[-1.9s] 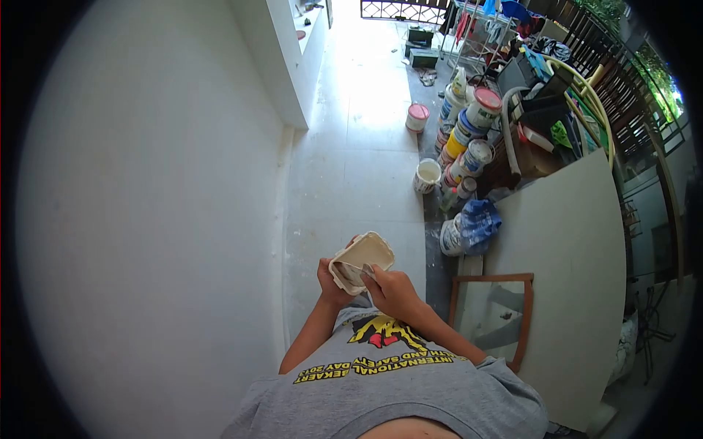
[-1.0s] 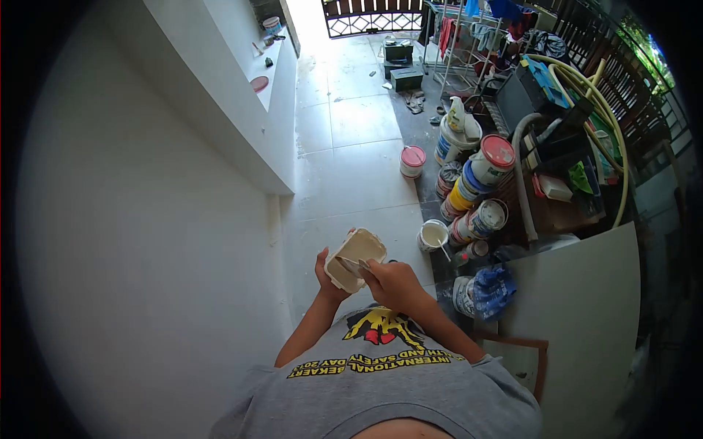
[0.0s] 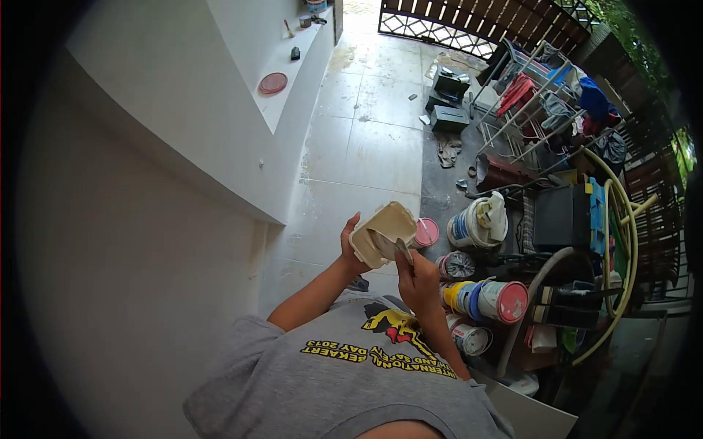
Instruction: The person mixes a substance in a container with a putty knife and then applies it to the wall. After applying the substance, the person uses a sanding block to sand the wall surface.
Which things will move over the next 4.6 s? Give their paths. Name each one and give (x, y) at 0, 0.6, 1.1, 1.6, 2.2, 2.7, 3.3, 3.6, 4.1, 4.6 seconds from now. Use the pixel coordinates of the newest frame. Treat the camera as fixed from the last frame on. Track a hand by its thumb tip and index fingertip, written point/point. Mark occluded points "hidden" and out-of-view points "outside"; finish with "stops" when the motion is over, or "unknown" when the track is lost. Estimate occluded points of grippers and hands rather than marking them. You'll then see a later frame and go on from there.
cream plastic putty container: (383, 234) (373, 150) (389, 69) (408, 42) (411, 29) (419, 20) (421, 31) (418, 29) (397, 22) (362, 31)
flat metal putty scraper: (390, 246) (385, 136) (401, 65) (418, 34) (420, 19) (421, 22) (423, 32) (419, 29) (397, 23) (359, 30)
folded sandpaper pad: (446, 71) (446, 71) (446, 71) (446, 71) (446, 71) (446, 71) (447, 71) (445, 60) (417, 31) (361, 14)
left hand: (357, 212)/(394, 214) (351, 137)/(379, 137) (381, 61)/(393, 66) (394, 31)/(414, 40) (402, 22)/(416, 27) (412, 14)/(416, 22) (408, 28)/(420, 35) (406, 24)/(417, 32) (386, 17)/(389, 21) (349, 30)/(348, 27)
right hand: (397, 256)/(398, 256) (392, 140)/(394, 147) (423, 50)/(427, 51) (430, 38)/(432, 34) (432, 24)/(434, 23) (443, 77)/(443, 79) (449, 73)/(448, 76) (447, 63)/(447, 66) (424, 31)/(423, 35) (369, 16)/(368, 17)

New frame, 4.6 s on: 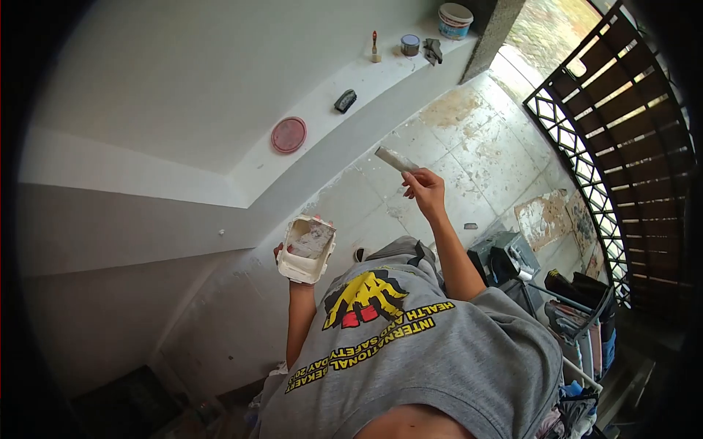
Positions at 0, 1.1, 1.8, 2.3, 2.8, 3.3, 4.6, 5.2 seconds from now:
cream plastic putty container: (306, 249) (232, 278) (220, 285) (204, 329) (200, 353) (189, 389) (158, 394) (147, 385)
flat metal putty scraper: (312, 238) (230, 271) (219, 278) (202, 323) (197, 347) (186, 386) (156, 391) (146, 382)
folded sandpaper pad: (395, 160) (204, 135) (184, 153) (193, 162) (140, 297) (140, 363) (131, 373) (119, 359)
left hand: (275, 247)/(303, 218) (217, 287)/(222, 267) (209, 298)/(211, 280) (198, 337)/(198, 320) (194, 354)/(195, 344) (192, 399)/(184, 388) (160, 400)/(156, 393) (147, 387)/(145, 381)
right hand: (406, 175)/(406, 172) (210, 133)/(217, 132) (183, 167)/(188, 173) (189, 174)/(194, 175) (132, 286)/(134, 288) (141, 363)/(137, 356) (127, 369)/(129, 370) (120, 361)/(120, 358)

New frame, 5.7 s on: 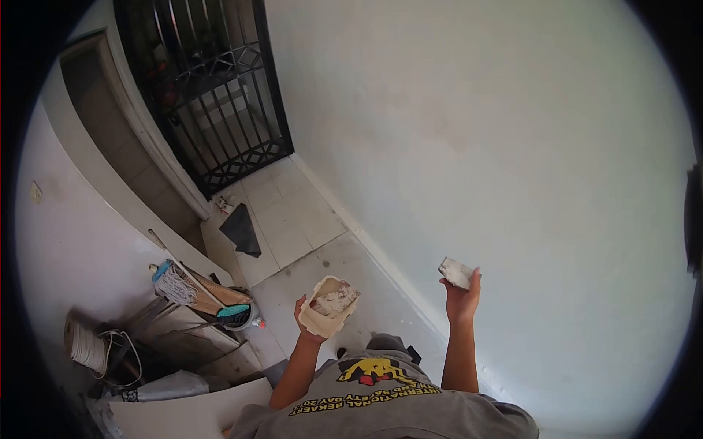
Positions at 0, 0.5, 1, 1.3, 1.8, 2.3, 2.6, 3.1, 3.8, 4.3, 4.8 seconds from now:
cream plastic putty container: (328, 307) (276, 235) (237, 174) (242, 142) (243, 109) (250, 93) (260, 87) (282, 84) (274, 86) (269, 87) (267, 88)
flat metal putty scraper: (335, 300) (281, 228) (240, 168) (246, 139) (246, 107) (253, 92) (263, 85) (286, 84) (278, 85) (273, 86) (270, 87)
folded sandpaper pad: (456, 273) (396, 183) (323, 73) (310, 65) (307, 15) outside outside outside outside outside outside
left hand: (301, 296)/(329, 283) (257, 229)/(276, 218) (221, 172)/(235, 162) (230, 141)/(244, 134) (233, 107)/(246, 104) (242, 90)/(253, 89) (253, 83)/(263, 83) (279, 78)/(289, 81) (272, 80)/(282, 83) (267, 81)/(276, 83) (264, 82)/(274, 84)
right hand: (477, 270)/(460, 264) (395, 181)/(397, 179) (320, 77)/(326, 74) (308, 64)/(318, 56) (309, 22)/(305, 14) outside outside outside outside (334, 2)/outside outside

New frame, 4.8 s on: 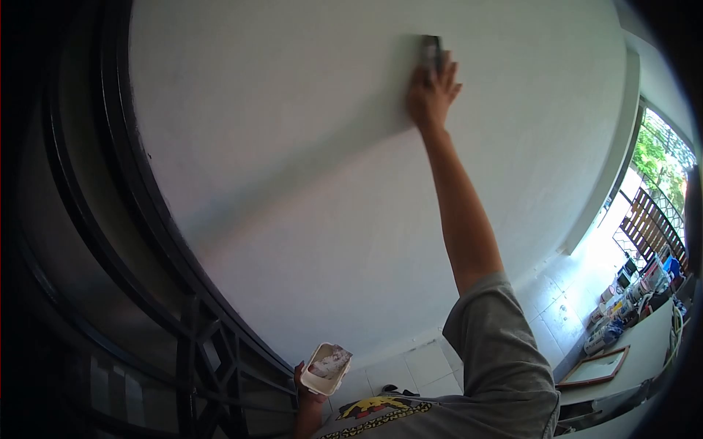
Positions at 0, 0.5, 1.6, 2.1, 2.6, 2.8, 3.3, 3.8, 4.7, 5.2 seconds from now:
cream plastic putty container: (325, 370) (322, 381) (316, 384) (321, 382) (320, 386) (322, 385) (327, 387) (326, 390) stops
flat metal putty scraper: (331, 362) (328, 374) (323, 376) (326, 375) (326, 378) (328, 377) (332, 381) (332, 384) stops
folded sandpaper pad: (432, 57) (459, 48) (456, 55) (440, 39) (442, 42) (366, 111) (349, 149) (338, 96) outside outside
left hand: (300, 362)/(324, 350) (297, 371)/(321, 362) (292, 373)/(316, 363) (296, 372)/(320, 361) (294, 375)/(319, 364) (296, 372)/(321, 362) (301, 374)/(327, 366) (302, 379)/(327, 371) stops
right hand: (416, 69)/(430, 47) (444, 58)/(458, 36) (439, 67)/(447, 41) (426, 56)/(438, 27) (425, 62)/(438, 32) (389, 124)/(360, 107) (369, 160)/(339, 143) (370, 112)/(350, 75) (363, 13)/outside outside

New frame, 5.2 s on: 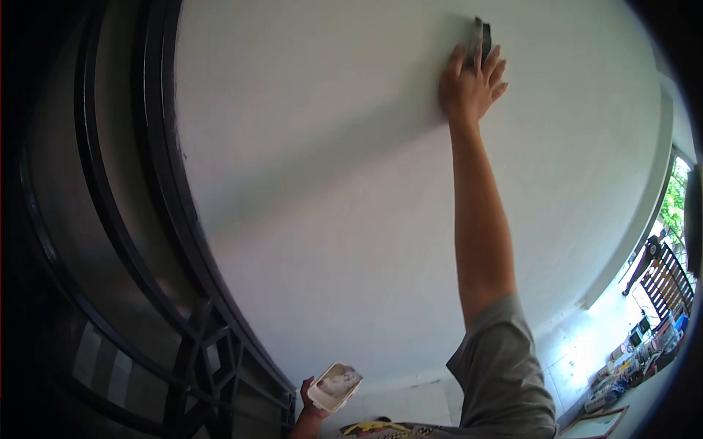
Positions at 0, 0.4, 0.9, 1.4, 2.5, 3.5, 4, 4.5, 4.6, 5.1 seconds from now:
folded sandpaper pad: (481, 43) (328, 242) (407, 147) (318, 95) (370, 238) (397, 383) (411, 342) (503, 277) (511, 261) (471, 227)
left hand: (310, 376)/(339, 369) (309, 375)/(338, 368) (304, 387)/(332, 375) (300, 387)/(330, 374) (306, 378)/(331, 368) (312, 376)/(331, 372) (315, 371)/(334, 366) (315, 382)/(329, 375) stops
right hand: (454, 50)/(478, 32) (347, 247)/(322, 239) (386, 176)/(393, 142) (322, 132)/(315, 89) (396, 246)/(376, 235) (405, 381)/(405, 383) (409, 346)/(414, 343) (510, 268)/(509, 261) (510, 254)/(513, 246) (461, 235)/(472, 219)

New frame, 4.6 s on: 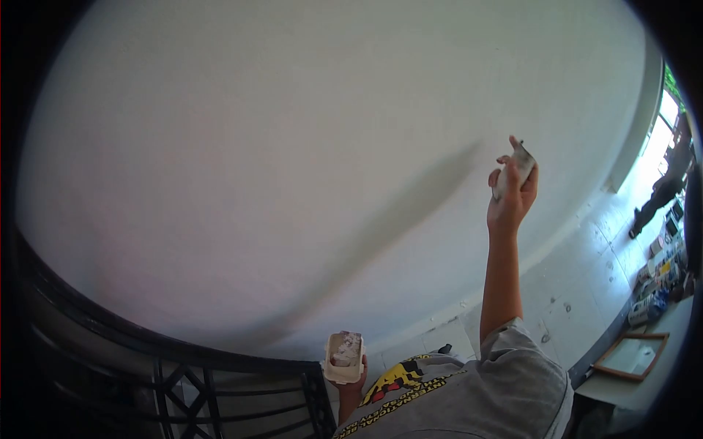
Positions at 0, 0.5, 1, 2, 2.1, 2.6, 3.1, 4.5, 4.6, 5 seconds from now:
folded sandpaper pad: (514, 171) (432, 134) (343, 128) (457, 36) (420, 61) (334, 128) (334, 113) (317, 277) (333, 254) (393, 205)
left hand: (326, 361)/(338, 347) (322, 360)/(337, 349) (314, 356)/(334, 344) (313, 368)/(330, 351) stops
right hand: (510, 161)/(512, 147) (424, 149)/(428, 122) (361, 147)/(340, 125) (449, 52)/(458, 29) (417, 81)/(419, 56) (339, 151)/(330, 121) (336, 147)/(325, 111) (348, 270)/(318, 278) (362, 250)/(332, 254) (380, 222)/(390, 201)

